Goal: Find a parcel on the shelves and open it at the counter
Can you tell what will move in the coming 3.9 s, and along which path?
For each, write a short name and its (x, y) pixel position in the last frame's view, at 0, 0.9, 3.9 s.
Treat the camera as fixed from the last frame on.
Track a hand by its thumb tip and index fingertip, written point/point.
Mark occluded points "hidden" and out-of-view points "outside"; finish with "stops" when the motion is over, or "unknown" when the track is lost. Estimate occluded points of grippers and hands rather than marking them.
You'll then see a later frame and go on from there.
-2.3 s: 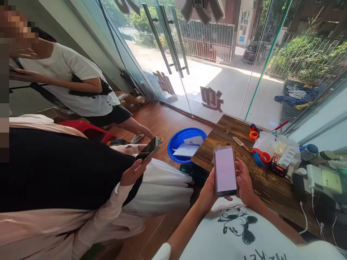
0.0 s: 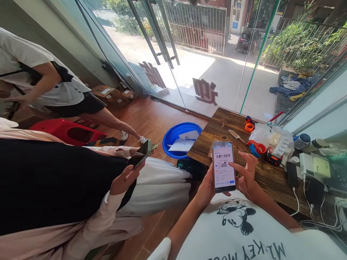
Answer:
smartphone: (223, 167) (208, 159) (176, 166)
left hand: (213, 165)/(223, 158) (194, 162)/(199, 160) (161, 192)/(164, 189)
right hand: (239, 181)/(227, 163) (216, 151)/(195, 158) (184, 156)/(173, 157)

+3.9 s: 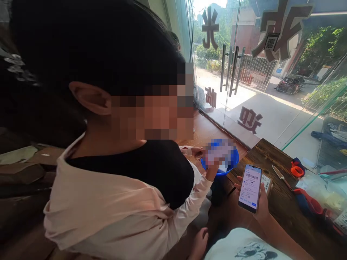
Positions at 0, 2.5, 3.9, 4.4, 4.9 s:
smartphone: (250, 188) (263, 195) (287, 201) (279, 205) hidden
left hand: (223, 206)/(223, 204) (259, 189)/(266, 186) (292, 194)/(286, 189) (284, 195)/(280, 193) unknown
right hand: (262, 181)/(245, 177) (280, 187)/(256, 183) (302, 217)/(295, 197) (295, 218)/(286, 198) (262, 187)/(266, 193)

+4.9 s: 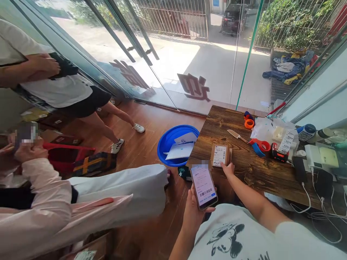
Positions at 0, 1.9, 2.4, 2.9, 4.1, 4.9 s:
small cardboard parcel with white label: (221, 156) (240, 154) (239, 157) stops
black marker pen: hidden (332, 166) (330, 185) (276, 176) (251, 171) (248, 168)
right hand: (219, 162)/(227, 162) (334, 168)/(333, 171) (322, 177)/(317, 178) (270, 169)/(261, 169) (246, 164)/(246, 166) (243, 161)/(244, 166)

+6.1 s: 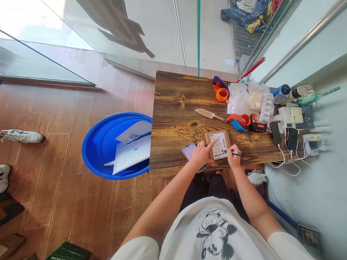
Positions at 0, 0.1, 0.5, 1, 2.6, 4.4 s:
small cardboard parcel with white label: (219, 145) (219, 145) (219, 146) (219, 145) (234, 139) hidden
black marker pen: (236, 154) (236, 153) (237, 153) (242, 158) (305, 136) hidden
left hand: (211, 162)/(215, 140) (211, 162)/(215, 140) (211, 162)/(215, 140) (206, 158)/(207, 140) (254, 146)/(240, 138) unknown
right hand: (228, 148)/(231, 153) (228, 148)/(231, 153) (229, 148)/(232, 154) (236, 154)/(234, 154) (305, 135)/(299, 134) unknown

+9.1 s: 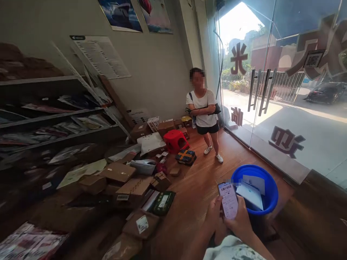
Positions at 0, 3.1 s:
smartphone: (229, 200) (209, 169)
left hand: (225, 195)/(228, 199) (197, 179)/(211, 165)

